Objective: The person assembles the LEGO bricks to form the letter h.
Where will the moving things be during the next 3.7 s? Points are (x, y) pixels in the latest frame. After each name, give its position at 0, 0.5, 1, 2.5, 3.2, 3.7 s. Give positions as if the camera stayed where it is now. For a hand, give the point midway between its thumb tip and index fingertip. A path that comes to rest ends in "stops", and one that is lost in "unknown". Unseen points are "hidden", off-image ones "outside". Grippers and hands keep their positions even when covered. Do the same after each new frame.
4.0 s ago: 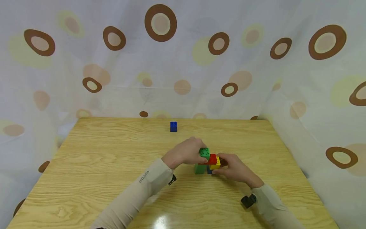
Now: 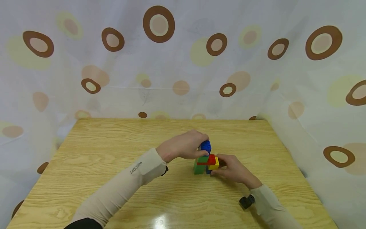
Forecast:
green square LEGO brick: (202, 159) (202, 159) (202, 159) (201, 159) (188, 146) (171, 142)
blue square LEGO brick: (205, 148) (205, 147) (205, 148) (204, 148) (189, 133) (172, 132)
LEGO arch of green, red, yellow and blue bricks: (206, 165) (207, 164) (206, 164) (206, 165) (195, 160) (179, 158)
left hand: (211, 149) (210, 148) (210, 151) (203, 162) (192, 152) (177, 153)
right hand: (214, 165) (213, 165) (212, 165) (216, 161) (204, 153) (188, 150)

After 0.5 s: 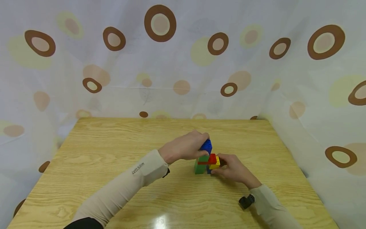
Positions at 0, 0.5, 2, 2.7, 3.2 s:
green square LEGO brick: (204, 158) (204, 158) (202, 158) (189, 146) (172, 141)
blue square LEGO brick: (206, 147) (207, 147) (205, 148) (191, 133) (173, 132)
LEGO arch of green, red, yellow and blue bricks: (208, 164) (207, 164) (207, 165) (196, 160) (179, 158)
left hand: (211, 148) (211, 151) (204, 161) (193, 152) (178, 152)
right hand: (214, 165) (213, 165) (217, 160) (205, 153) (189, 150)

